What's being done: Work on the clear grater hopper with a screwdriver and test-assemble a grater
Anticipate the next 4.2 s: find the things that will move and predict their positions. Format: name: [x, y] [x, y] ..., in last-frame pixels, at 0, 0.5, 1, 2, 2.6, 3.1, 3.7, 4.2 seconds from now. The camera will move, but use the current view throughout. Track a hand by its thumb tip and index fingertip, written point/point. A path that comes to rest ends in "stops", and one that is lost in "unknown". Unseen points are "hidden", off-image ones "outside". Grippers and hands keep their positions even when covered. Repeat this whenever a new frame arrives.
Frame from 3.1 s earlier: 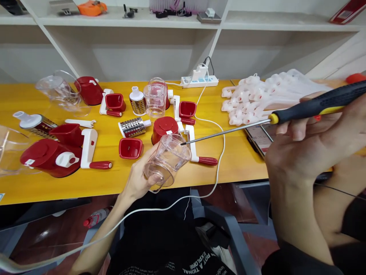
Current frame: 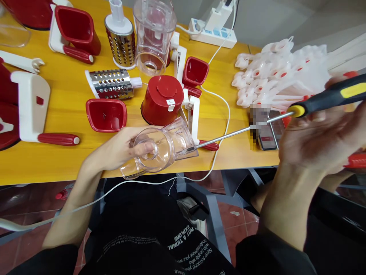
black and yellow screwdriver: [292, 112] hidden hidden [291, 123] [294, 123] [293, 124] [282, 120] [282, 119]

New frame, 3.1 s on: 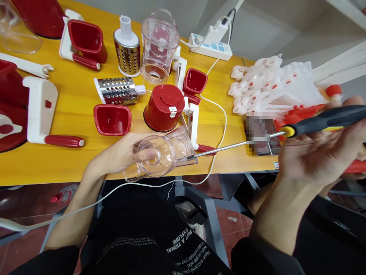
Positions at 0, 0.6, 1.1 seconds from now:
black and yellow screwdriver: [284, 132] [274, 128] [274, 128]
right hand: [365, 116]/[351, 98] [350, 116]/[333, 93] [353, 115]/[333, 93]

